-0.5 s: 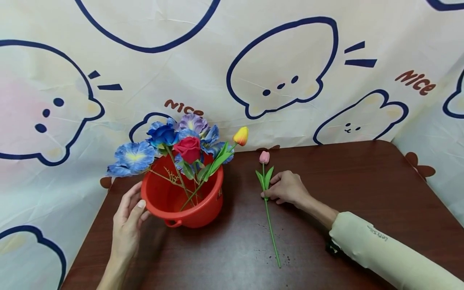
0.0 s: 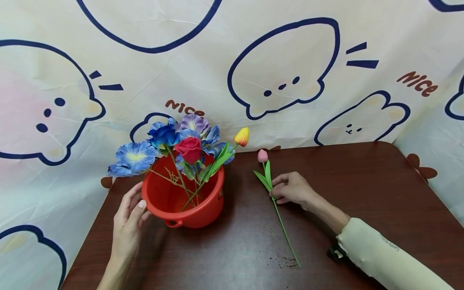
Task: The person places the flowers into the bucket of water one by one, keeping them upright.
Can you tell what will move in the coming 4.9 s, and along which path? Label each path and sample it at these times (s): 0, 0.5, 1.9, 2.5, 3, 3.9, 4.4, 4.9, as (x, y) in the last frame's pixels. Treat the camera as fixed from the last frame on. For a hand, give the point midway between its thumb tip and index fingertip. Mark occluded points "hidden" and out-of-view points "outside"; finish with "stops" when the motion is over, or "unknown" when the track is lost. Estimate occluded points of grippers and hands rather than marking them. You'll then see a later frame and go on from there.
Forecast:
pink tulip: (273, 197) (279, 184) (223, 139) (201, 122) (172, 142) (165, 175) (170, 177) (163, 181)
right hand: (265, 190) (273, 175) (217, 126) (197, 108) (167, 131) (157, 167) (161, 170) (165, 168)

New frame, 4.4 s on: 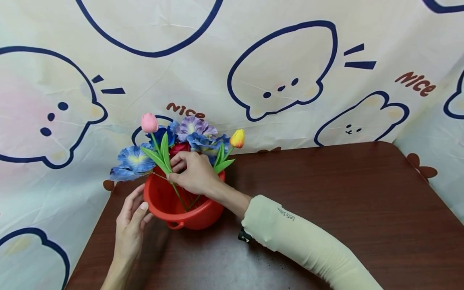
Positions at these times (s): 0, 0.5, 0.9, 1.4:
right hand: (163, 172) (166, 169) (183, 163) unknown

